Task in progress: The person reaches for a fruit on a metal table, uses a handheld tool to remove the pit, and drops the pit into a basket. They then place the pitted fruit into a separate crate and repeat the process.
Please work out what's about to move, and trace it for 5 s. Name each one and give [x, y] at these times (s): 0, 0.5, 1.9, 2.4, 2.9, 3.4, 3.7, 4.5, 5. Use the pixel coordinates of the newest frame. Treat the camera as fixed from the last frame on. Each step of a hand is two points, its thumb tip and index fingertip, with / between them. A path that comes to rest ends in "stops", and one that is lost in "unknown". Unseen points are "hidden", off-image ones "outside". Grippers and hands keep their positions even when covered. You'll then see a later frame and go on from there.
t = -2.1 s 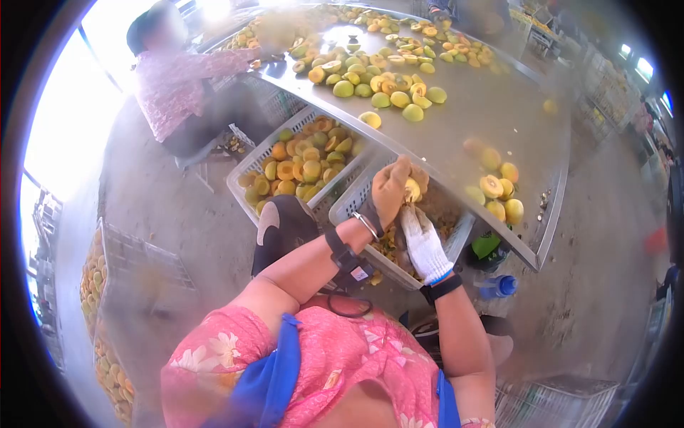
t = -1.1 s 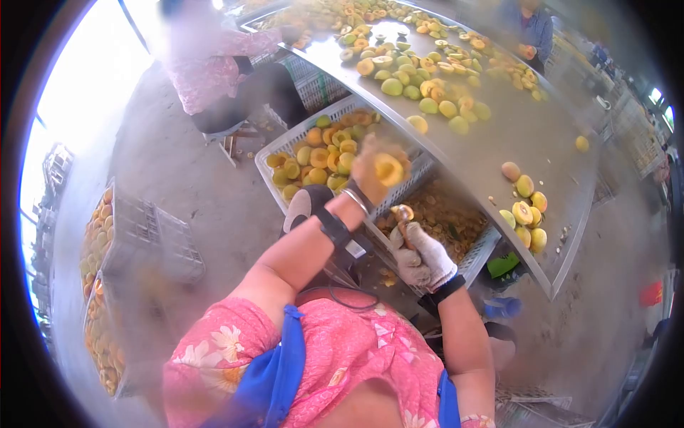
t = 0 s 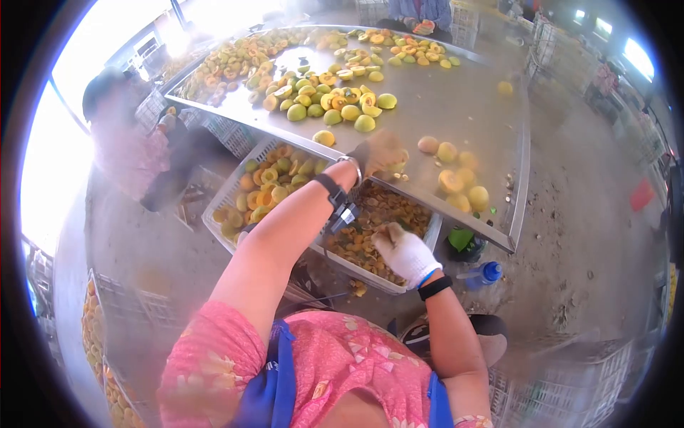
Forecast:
small metal pitting tool: [378, 230] [378, 198] [354, 219] [331, 226] [352, 260] [375, 228] [390, 206] [374, 201] [361, 214]
yellow-green peach half: [397, 164] [370, 185] [353, 205] [326, 196] hidden hidden hidden hidden hidden
blushed orange peach half: [429, 144] [429, 144] [429, 144] [429, 144] [429, 144] [420, 146] [394, 141] [371, 189] [361, 199]
left hand: [402, 156]/[400, 144] [378, 194]/[375, 168] [348, 172]/[368, 201] [311, 167]/[335, 181] [390, 145]/[391, 125] [422, 161]/[420, 145] [396, 147]/[399, 134] [356, 168]/[376, 173] [345, 170]/[369, 190]
right hand: [379, 234]/[386, 235] [380, 206]/[382, 203] [352, 220]/[350, 233] [339, 221]/[331, 244] [352, 264]/[363, 261] [374, 245]/[386, 247] [385, 213]/[390, 213] [368, 209]/[370, 206] [358, 218]/[354, 222]

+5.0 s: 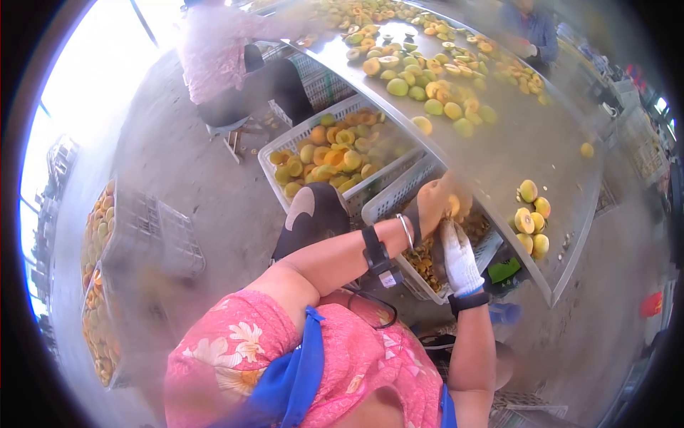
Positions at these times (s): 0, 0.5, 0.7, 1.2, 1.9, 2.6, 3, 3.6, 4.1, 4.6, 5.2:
small metal pitting tool: [448, 220] [424, 225] [418, 220] [415, 259] [468, 242] [461, 217] [459, 219] [452, 225] [443, 232] [431, 222] hidden
blushed orange peach half: [453, 205] [433, 213] [421, 202] hidden hidden hidden hidden hidden hidden hidden hidden
yellow peach half: [524, 220] [524, 220] [524, 220] [524, 220] [504, 178] [461, 203] [460, 206] [459, 210] [453, 223] [404, 171] hidden
left hand: [454, 172]/[467, 201] [452, 194]/[441, 221] [424, 162]/[432, 193] [456, 138]/[463, 126] [513, 178]/[512, 171] [459, 189]/[469, 190] [461, 183]/[473, 194] [464, 181]/[470, 207] [472, 205]/[460, 229] [396, 140]/[414, 155] [532, 188]/[534, 168]
right hand: [446, 224]/[436, 224] [431, 221]/[417, 238] [427, 221]/[409, 234] [418, 259]/[418, 256] [462, 247]/[460, 248] [455, 224]/[456, 220] [453, 228]/[451, 222] [446, 230]/[437, 236] [443, 229]/[431, 243] [441, 225]/[423, 241] [429, 260]/[436, 264]

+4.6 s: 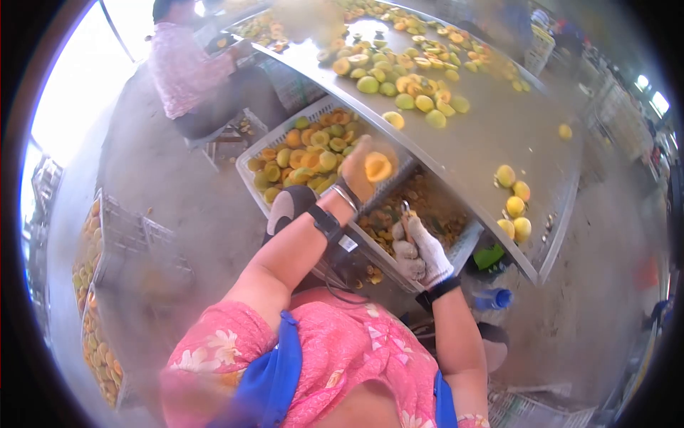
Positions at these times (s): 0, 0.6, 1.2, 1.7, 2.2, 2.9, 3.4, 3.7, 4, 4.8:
small metal pitting tool: [406, 215] hidden hidden hidden hidden [325, 172] [369, 195] [408, 214] [423, 222] [396, 236]
yellow peach half: [506, 175] [506, 175] [481, 169] hidden hidden [319, 163] [364, 179] [413, 191] [434, 208] hidden
left hand: [367, 138]/[385, 150] [508, 173]/[509, 153] [486, 189]/[486, 180] unknown
right hand: [417, 217]/[401, 234] [410, 252]/[418, 256] [419, 225]/[419, 228] unknown

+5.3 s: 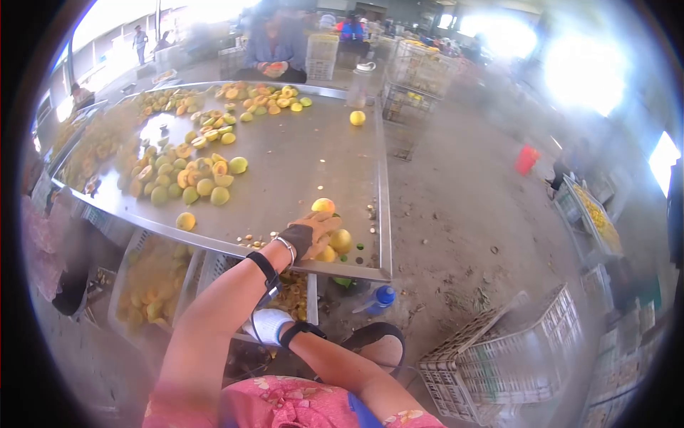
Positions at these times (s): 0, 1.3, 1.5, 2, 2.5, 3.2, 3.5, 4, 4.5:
small metal pitting tool: hidden [238, 269] [241, 271] [235, 280] [234, 293] hidden hidden hidden [242, 279]
yellow peach half: [326, 224] [229, 258] [234, 261] [228, 269] [234, 276] hidden hidden hidden hidden
yellow peach half: [325, 254] [325, 254] [325, 254] [325, 254] [325, 254] [325, 254] [325, 254] [301, 245] [214, 249]
left hand: [326, 238]/[335, 221] [223, 260]/[228, 246] [218, 258]/[233, 247] [200, 248]/[227, 254] [216, 253]/[236, 274] [141, 244]/[147, 240] [290, 245]/[281, 227] [312, 250]/[308, 234] [202, 242]/[213, 229]
right hand: [245, 323]/[251, 323] [234, 279]/[240, 273] [235, 280]/[240, 275] [232, 290]/[237, 286] [228, 298]/[229, 299] [228, 334]/[235, 338] [238, 335]/[240, 331] [244, 328]/[246, 323] [242, 294]/[246, 294]

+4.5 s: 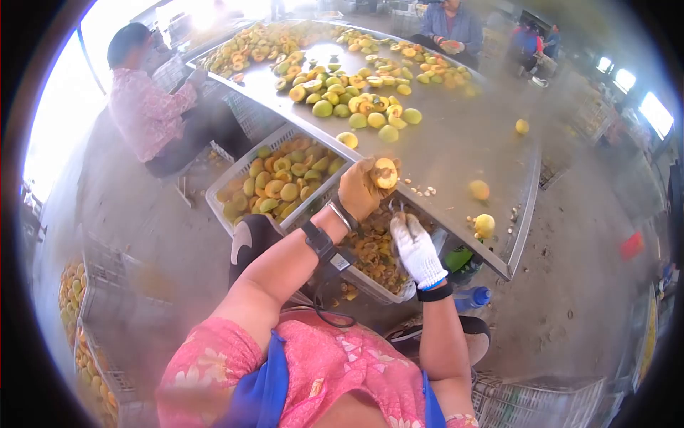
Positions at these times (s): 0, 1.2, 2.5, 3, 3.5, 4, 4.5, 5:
small metal pitting tool: [399, 212] hidden [378, 220] [370, 224] [368, 246] [380, 231] [393, 214] [391, 202]
yellow peach half: [385, 173] [382, 192] [380, 204] [371, 199] hidden hidden hidden hidden
yellow peach half: [484, 225] [484, 225] [484, 225] [484, 225] [484, 225] [481, 216] [383, 168] [382, 191]
left hand: [377, 162]/[391, 156] [381, 186]/[393, 178] [380, 183]/[393, 181] [367, 169]/[383, 170] [398, 155]/[397, 138] [478, 228]/[481, 223] [375, 153]/[393, 152] [377, 180]/[393, 172]
right hand: [393, 225]/[392, 227] [382, 220]/[382, 216] [371, 224]/[367, 225] [371, 228]/[367, 246] [363, 255]/[368, 254] [370, 262]/[370, 251] [388, 221]/[387, 221] [384, 211]/[387, 206]

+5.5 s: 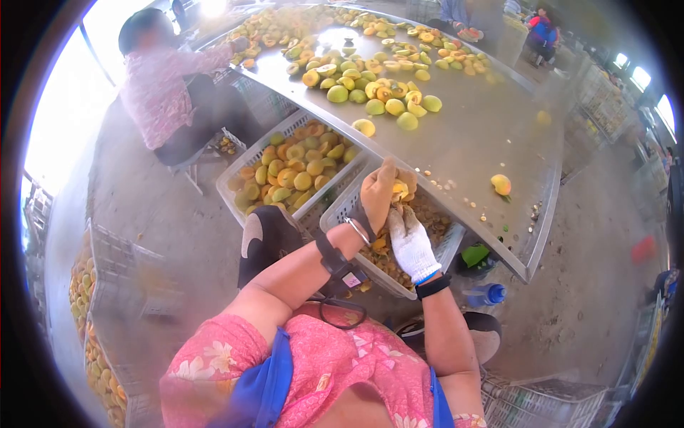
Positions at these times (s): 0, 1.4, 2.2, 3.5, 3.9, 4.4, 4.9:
small metal pitting tool: [399, 208] hidden [408, 212] [392, 213] [384, 219] [380, 256] [440, 183]
blushed yellow peach half: [500, 184] [506, 178] [409, 154] [392, 199] [392, 206] hidden hidden
left hand: [389, 158]/[407, 184] [492, 199]/[497, 191] [401, 136]/[420, 137] [390, 165]/[406, 194] [392, 171]/[404, 203] [282, 128]/[299, 131] [256, 51]/[256, 52]
right hand: [388, 219]/[394, 209] [382, 253]/[389, 248] [401, 218]/[400, 222] [386, 219]/[381, 223] [390, 220]/[377, 237] [371, 257]/[383, 255] [433, 188]/[442, 181]

